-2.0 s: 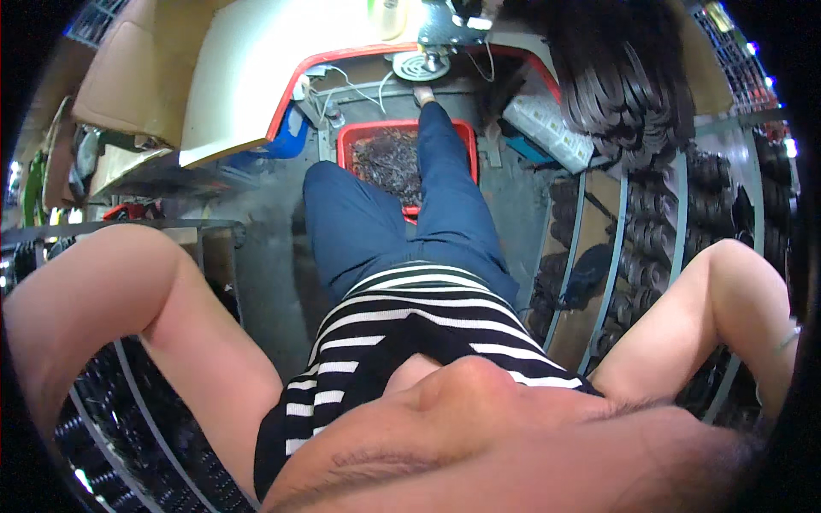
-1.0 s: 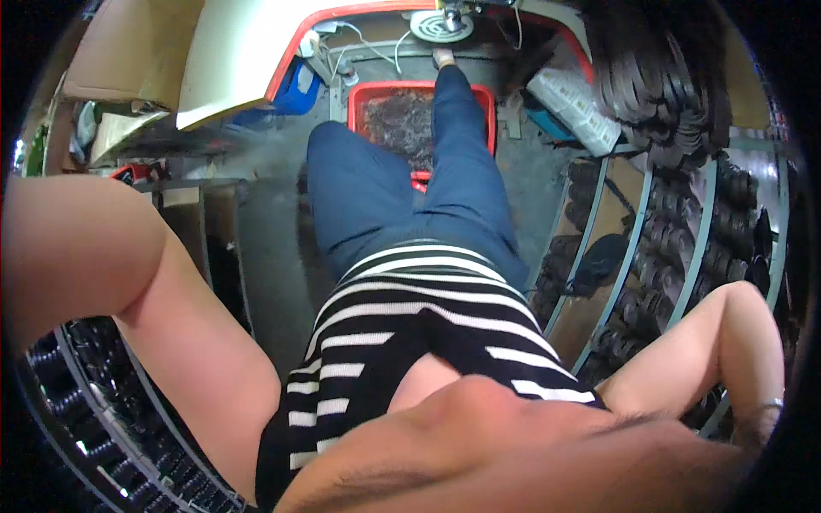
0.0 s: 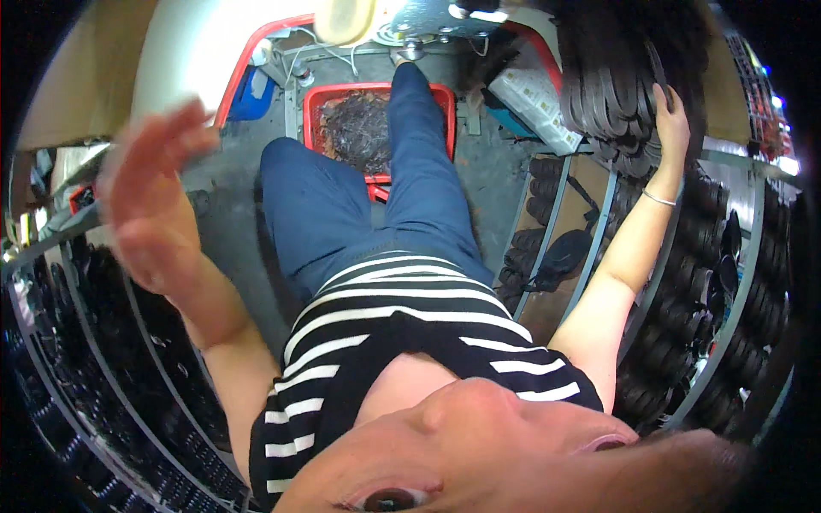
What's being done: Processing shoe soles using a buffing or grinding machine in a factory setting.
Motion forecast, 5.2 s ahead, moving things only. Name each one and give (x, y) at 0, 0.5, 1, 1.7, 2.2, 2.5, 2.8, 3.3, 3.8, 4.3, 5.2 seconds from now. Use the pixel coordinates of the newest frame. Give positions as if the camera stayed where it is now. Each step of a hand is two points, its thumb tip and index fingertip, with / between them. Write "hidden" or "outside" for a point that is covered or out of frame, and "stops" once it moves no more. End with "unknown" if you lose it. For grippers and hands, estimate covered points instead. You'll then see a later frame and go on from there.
dark rubber shoe sole: (658, 74) (682, 82) (626, 163) (473, 134) (460, 136) (446, 118) (446, 118) (479, 83) (401, 86) (384, 108) (496, 90)
right hand: (658, 91)/(672, 91) (679, 88)/(693, 102) (683, 225)/(693, 214) (547, 153)/(543, 131) (470, 203)/(464, 183) (434, 206)/(426, 190) (484, 202)/(484, 192) (588, 95)/(587, 82) (512, 75)/(507, 54) (440, 74)/(448, 77) (571, 129)/(575, 127)

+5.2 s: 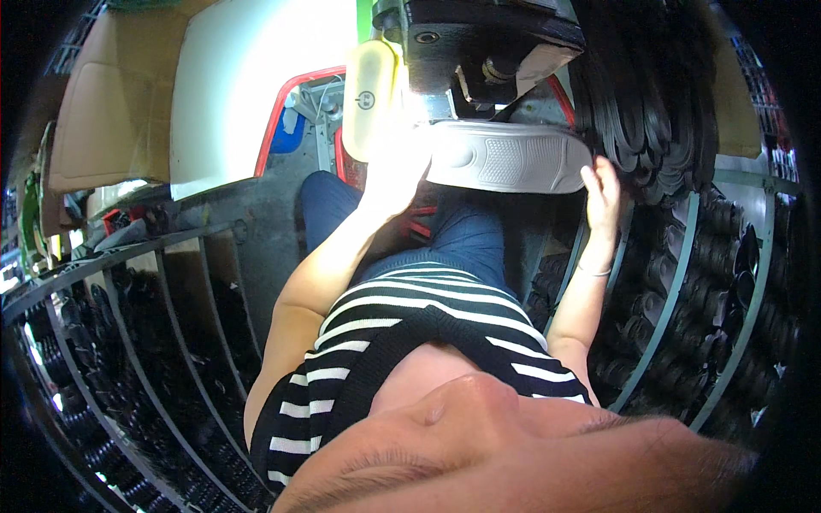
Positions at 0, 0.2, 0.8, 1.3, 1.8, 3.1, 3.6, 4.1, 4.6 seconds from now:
dark rubber shoe sole: (503, 158) (484, 152) (422, 170) (418, 183) (231, 90) (189, 100) stops
dark rubber shoe sole: hidden hidden hidden hidden (621, 113) (457, 182) (481, 157) (405, 161) (420, 188)
left hand: (426, 151)/(420, 128) (396, 157)/(397, 140) (340, 202)/(352, 191) (398, 243)/(403, 235) (227, 156)/(228, 148) (424, 149)/(420, 140) (404, 167)/(409, 159) (314, 166)/(324, 152) (406, 209)/(416, 186)
right hand: (583, 169)/(587, 166) (582, 142)/(586, 129) (504, 140)/(502, 125) (446, 134)/(457, 132) (611, 125)/(635, 126) (496, 240)/(495, 227) (589, 123)/(585, 111) (506, 139)/(508, 121) (454, 141)/(460, 134)

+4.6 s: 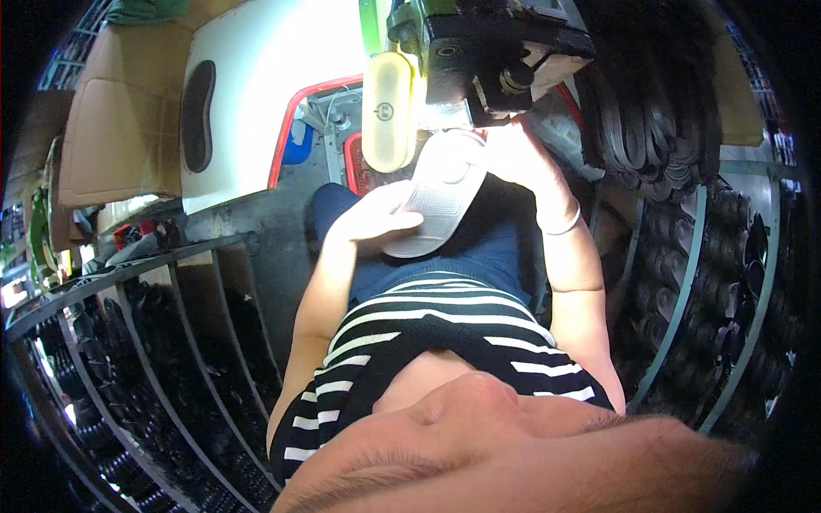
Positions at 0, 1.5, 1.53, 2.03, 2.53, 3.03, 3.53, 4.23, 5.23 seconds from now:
dark rubber shoe sole: (436, 195) (427, 182) (427, 185) (409, 187) (230, 97) stops
dark rubber shoe sole: hidden hidden hidden hidden (616, 116) (519, 175) (472, 185) (476, 169) (457, 197)
left hand: (420, 216)/(428, 193) (342, 210)/(351, 199) (346, 216)/(354, 206) (391, 239)/(395, 229) (233, 142)/(216, 139) (456, 155)/(464, 140) (456, 147)/(452, 140) (403, 186)/(415, 183) (463, 161)/(459, 139)
right hand: (464, 146)/(469, 139) (501, 152)/(497, 138) (497, 150)/(493, 136) (452, 142)/(470, 132) (611, 134)/(637, 131) (553, 228)/(576, 203) (460, 247)/(457, 237) (572, 142)/(571, 129) (467, 155)/(470, 144)

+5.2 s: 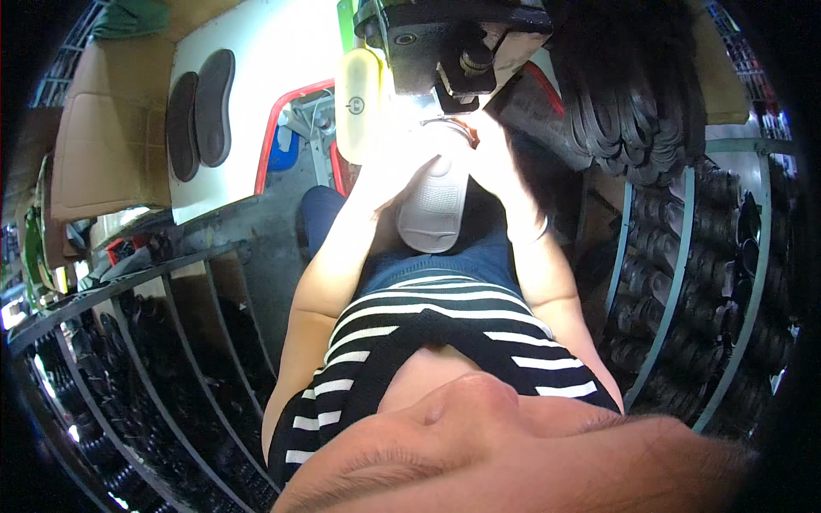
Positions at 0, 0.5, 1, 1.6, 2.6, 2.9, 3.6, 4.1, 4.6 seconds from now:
dark rubber shoe sole: (435, 189) (491, 167) (435, 155) (397, 188) (173, 134) (163, 140) (168, 133) stops
dark rubber shoe sole: hidden hidden hidden hidden hidden (581, 87) (461, 187) (441, 186) (481, 158)
left hand: (441, 155)/(436, 134) (420, 147)/(415, 134) (344, 172)/(360, 157) (343, 233)/(352, 218) (185, 160)/(179, 170) (195, 152)/(172, 148) (415, 163)/(419, 142) (430, 147)/(424, 139) (409, 165)/(413, 154)
right hand: (446, 149)/(448, 138) (561, 176)/(562, 166) (537, 109)/(534, 92) (448, 135)/(449, 129) (586, 113)/(608, 109) (577, 102)/(606, 97) (504, 240)/(516, 197) (456, 250)/(453, 234) (569, 130)/(565, 119)

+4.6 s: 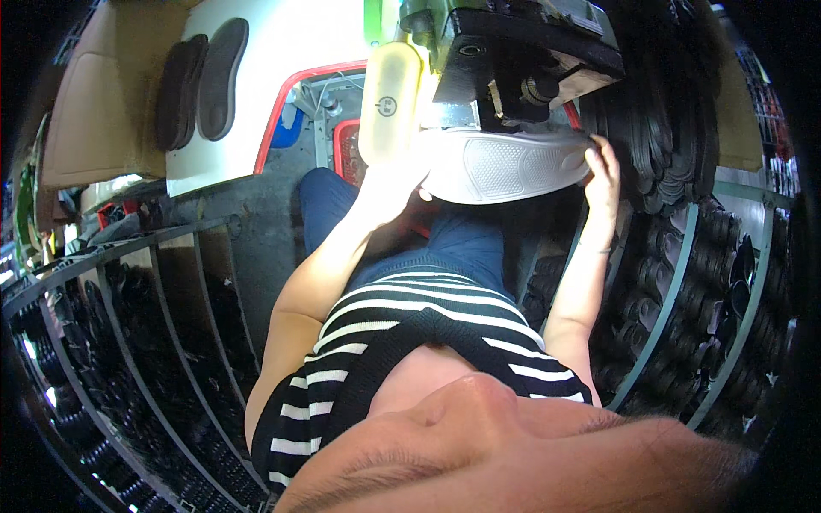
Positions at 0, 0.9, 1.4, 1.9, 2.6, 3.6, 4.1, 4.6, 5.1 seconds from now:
dark rubber shoe sole: (498, 165) (409, 183) (463, 195) (507, 159) (411, 186) (167, 98) stops
dark rubber shoe sole: hidden hidden hidden hidden hidden hidden (603, 106) (598, 124) (471, 183)
left hand: (425, 162)/(429, 151) (344, 213)/(352, 199) (460, 145)/(460, 138) (419, 155)/(421, 139) (340, 217)/(349, 203) (161, 141)/(162, 141) (306, 160)/(311, 144) (415, 158)/(425, 149) (458, 162)/(457, 133)
right hand: (588, 151)/(585, 139) (468, 145)/(472, 137) (447, 245)/(448, 219) (593, 157)/(593, 147) (493, 139)/(492, 127) (614, 139)/(630, 143) (590, 135)/(613, 134) (598, 164)/(619, 165) (461, 239)/(462, 226)

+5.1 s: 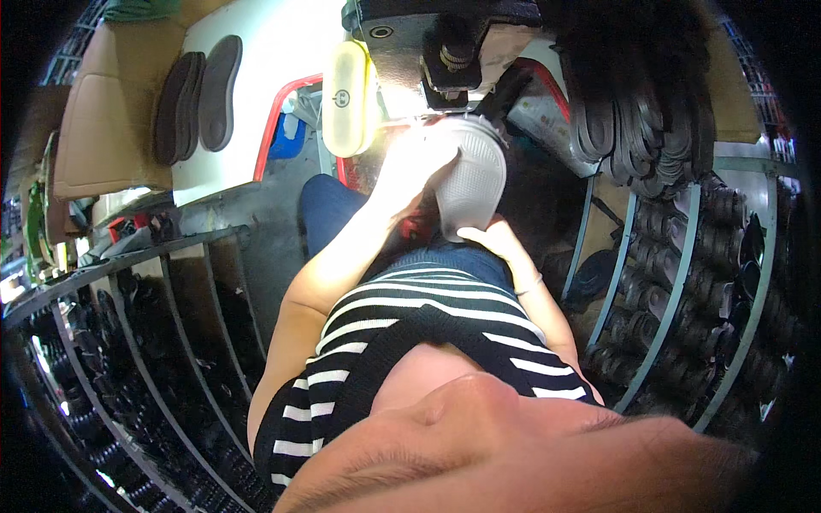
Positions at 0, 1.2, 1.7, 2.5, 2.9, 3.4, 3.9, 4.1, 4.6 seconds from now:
dark rubber shoe sole: (467, 177) (433, 158) (395, 174) (494, 163) (441, 150) (384, 175) (424, 184) (408, 167) (161, 120)
left hand: (448, 154)/(447, 128) (356, 184)/(375, 177) (338, 219)/(346, 209) (423, 148)/(421, 139) (358, 164)/(366, 147) (314, 198)/(323, 188) (421, 238)/(423, 225) (406, 213)/(407, 202) (151, 155)/(155, 157)
right hand: (462, 234)/(463, 222) (535, 122)/(534, 107) (444, 136)/(451, 133) (573, 171)/(573, 158) (550, 110)/(561, 95) (459, 139)/(463, 135) (431, 130)/(431, 123) (447, 134)/(457, 124) (579, 126)/(601, 125)

